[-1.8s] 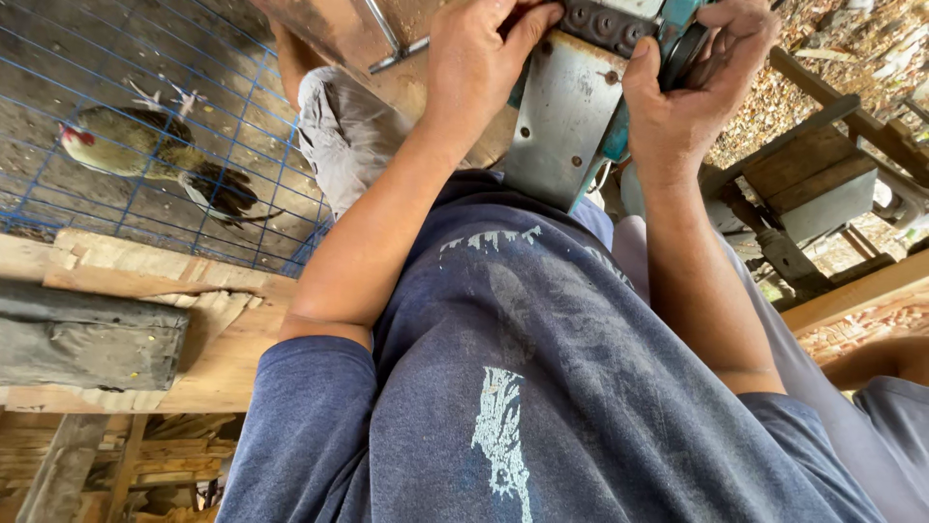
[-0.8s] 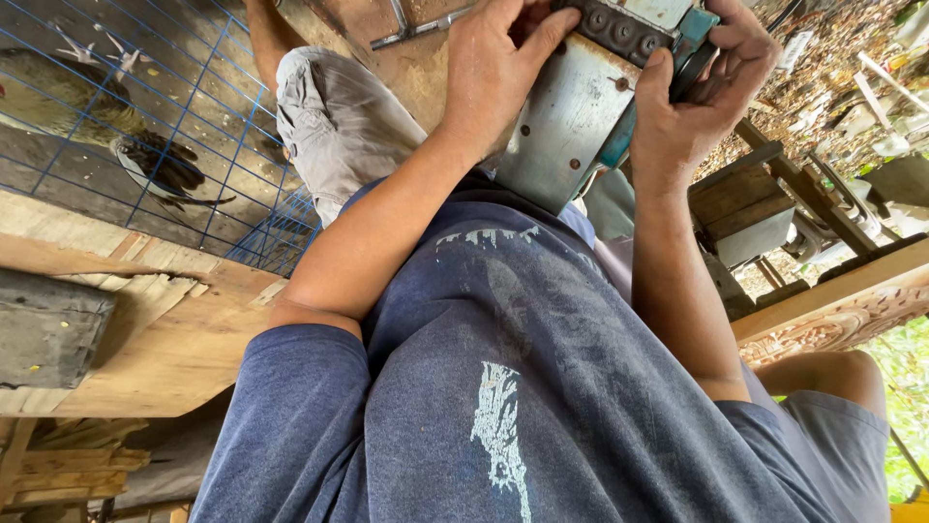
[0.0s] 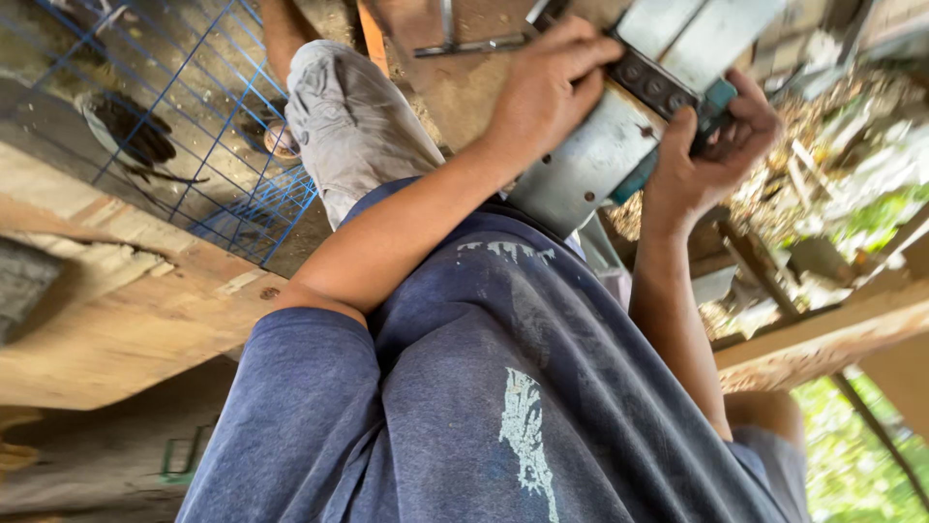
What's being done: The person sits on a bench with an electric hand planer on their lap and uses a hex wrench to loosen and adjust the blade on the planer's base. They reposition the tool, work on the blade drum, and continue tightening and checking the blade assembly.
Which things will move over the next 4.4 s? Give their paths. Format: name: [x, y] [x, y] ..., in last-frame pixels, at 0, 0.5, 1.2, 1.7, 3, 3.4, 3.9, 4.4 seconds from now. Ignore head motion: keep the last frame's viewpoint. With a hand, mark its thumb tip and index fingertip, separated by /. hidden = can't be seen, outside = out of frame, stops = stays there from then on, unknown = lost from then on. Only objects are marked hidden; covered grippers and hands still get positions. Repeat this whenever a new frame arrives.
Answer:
teal electric hand planer: [639, 102] [663, 88] [645, 121] [637, 136] [639, 148] [634, 149] [642, 158] [639, 163]
left hand: [606, 71]/[618, 48] [624, 65]/[631, 30] [626, 79]/[623, 58] [620, 88]/[614, 72] [628, 102]/[635, 87] [618, 93]/[605, 96] [673, 134]/[682, 116] [668, 136]/[679, 115]
right hand: [687, 115]/[734, 107] [719, 109]/[763, 100] [693, 130]/[742, 121] [681, 136]/[729, 130] [684, 139]/[733, 139] [677, 139]/[725, 142] [671, 138]/[724, 140] [662, 136]/[713, 138]

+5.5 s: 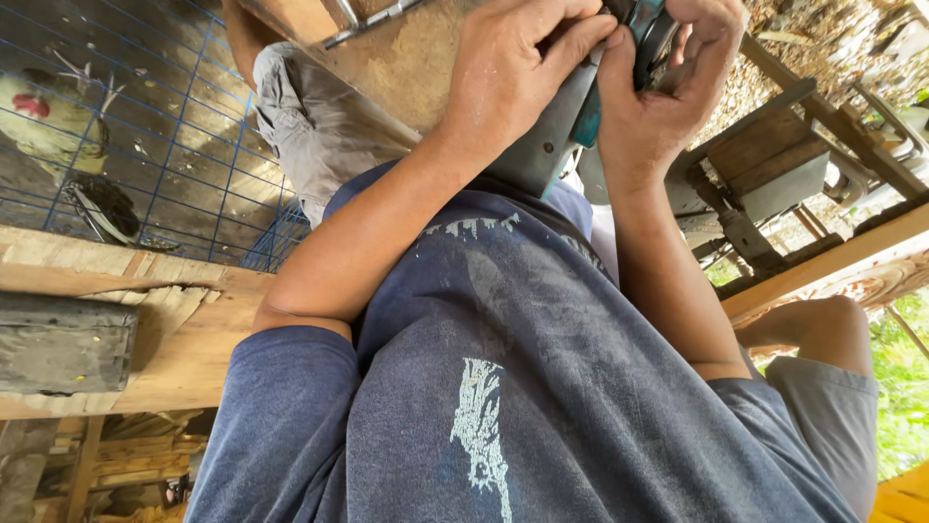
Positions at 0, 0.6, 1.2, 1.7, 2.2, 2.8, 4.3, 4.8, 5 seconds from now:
teal electric hand planer: [578, 84] [587, 86] [591, 71] [549, 22] [546, 34] [555, 55] [574, 62] stops
left hand: [608, 26]/[593, 10] [615, 30]/outside [602, 28]/outside unknown
right hand: [616, 34]/[670, 20] [623, 38]/[684, 13] [622, 34]/[679, 11] [623, 25]/outside [588, 36]/[596, 6] [596, 42]/[615, 19] [630, 66]/[635, 29] stops

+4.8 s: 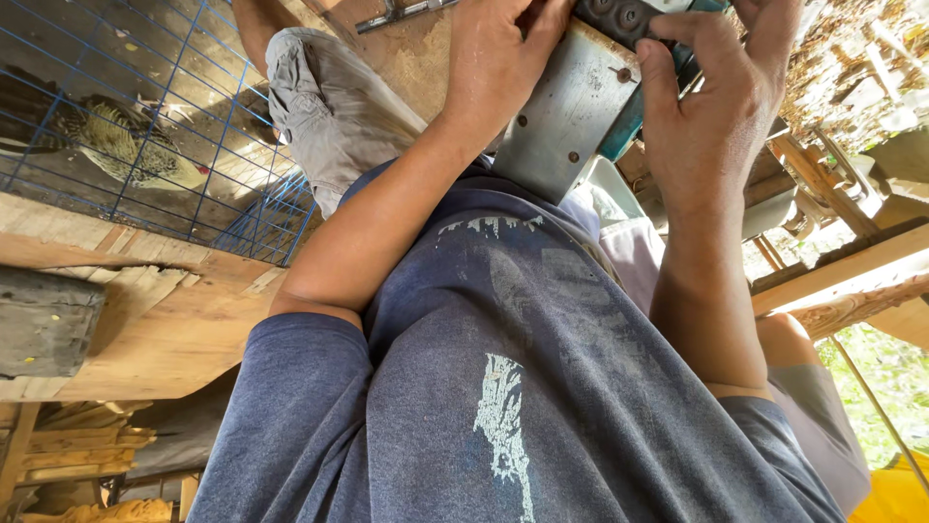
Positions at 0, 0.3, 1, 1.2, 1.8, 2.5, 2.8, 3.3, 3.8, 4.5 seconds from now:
teal electric hand planer: [595, 65] [593, 63] [597, 60] [595, 67] [606, 58] [603, 58] [609, 61] [610, 67] [626, 85] [639, 99]
left hand: outside outside/[557, 7] outside outside/[562, 2] [569, 1]/outside [564, 0]/outside outside [566, 20]/outside [572, 32]/[569, 24] [594, 38]/[573, 63]
right hand: [646, 65]/[668, 36] [651, 69]/[662, 35] [648, 66]/[667, 42] [648, 73]/[664, 39] [648, 70]/[681, 43] [652, 71]/[675, 43] [652, 63]/[689, 54] [659, 71]/[688, 60] [728, 64]/[750, 49] [710, 113]/[721, 79]

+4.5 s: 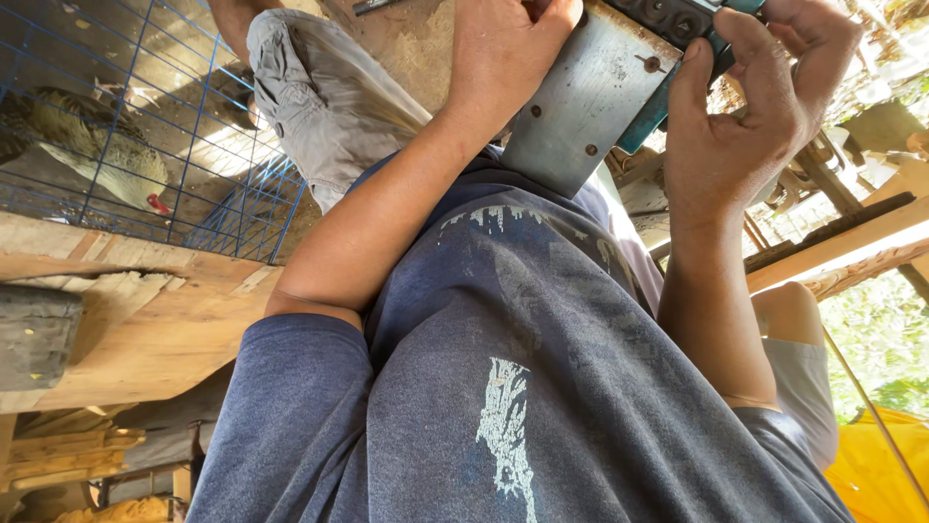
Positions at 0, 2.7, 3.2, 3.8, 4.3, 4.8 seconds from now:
teal electric hand planer: [621, 61] [609, 94] [618, 96] [632, 58] [643, 55] [631, 62]
right hand: [700, 74]/[712, 32] [698, 72]/[772, 71] [648, 76]/[734, 56] [647, 76]/[712, 62] [660, 78]/[725, 57] [665, 62]/[722, 58]

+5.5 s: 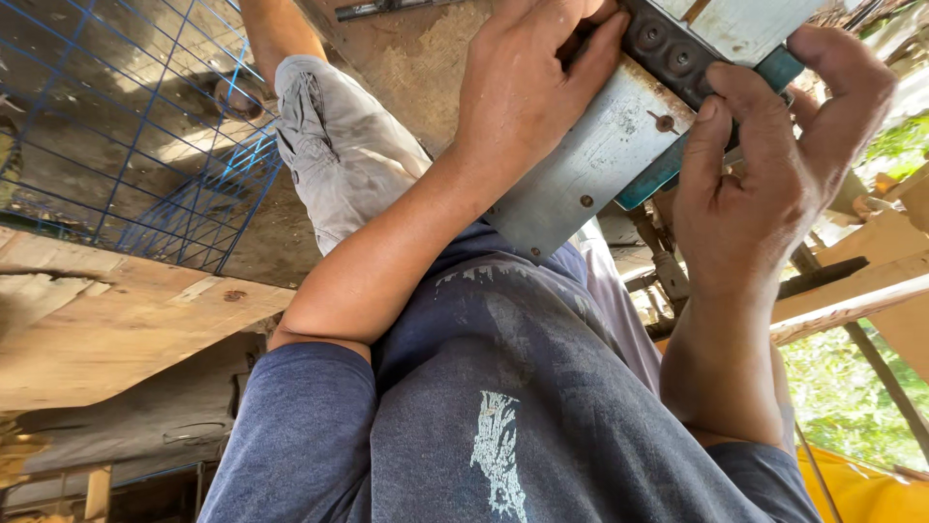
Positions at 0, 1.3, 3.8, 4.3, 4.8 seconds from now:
teal electric hand planer: [646, 90] [663, 108] [587, 121] [586, 128] [584, 135]
metal T-handle wrench: [380, 7] [687, 110] [578, 8] [501, 11] [374, 15]
left hand: [616, 24]/outside [642, 135]/[659, 95] outside unknown
right hand: [722, 134]/[708, 95] [701, 146]/[745, 130] [622, 127]/[629, 106] unknown

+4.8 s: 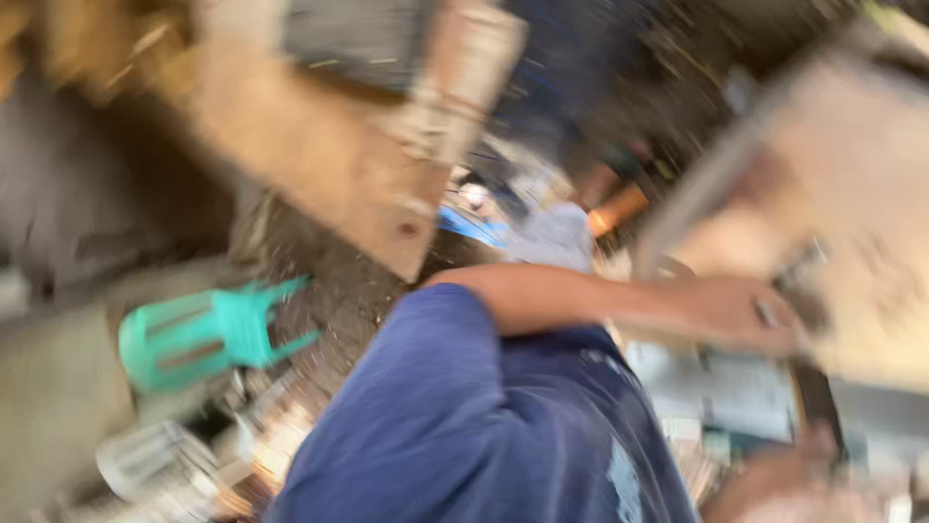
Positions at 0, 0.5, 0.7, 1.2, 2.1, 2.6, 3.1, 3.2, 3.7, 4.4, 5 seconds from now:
teal electric hand planer: [761, 423] [756, 425] [737, 422] [742, 423] [743, 424] [729, 458] [711, 458] [746, 434] [743, 431] [753, 438] [750, 440]
metal T-handle wrench: [777, 291] [744, 348] [736, 330] [703, 330] [718, 340] [775, 430] [769, 431] [768, 423] [714, 339] [741, 374] hidden
left hand: [791, 352]/[789, 343] [761, 344]/[723, 353] [757, 334]/[714, 346] [740, 348]/[703, 362] [754, 360]/[724, 362] [768, 434]/[762, 414] [779, 440]/[763, 422] [785, 424]/[748, 423] [752, 364]/[727, 369] [759, 384]/[726, 377] [760, 385]/[733, 380]

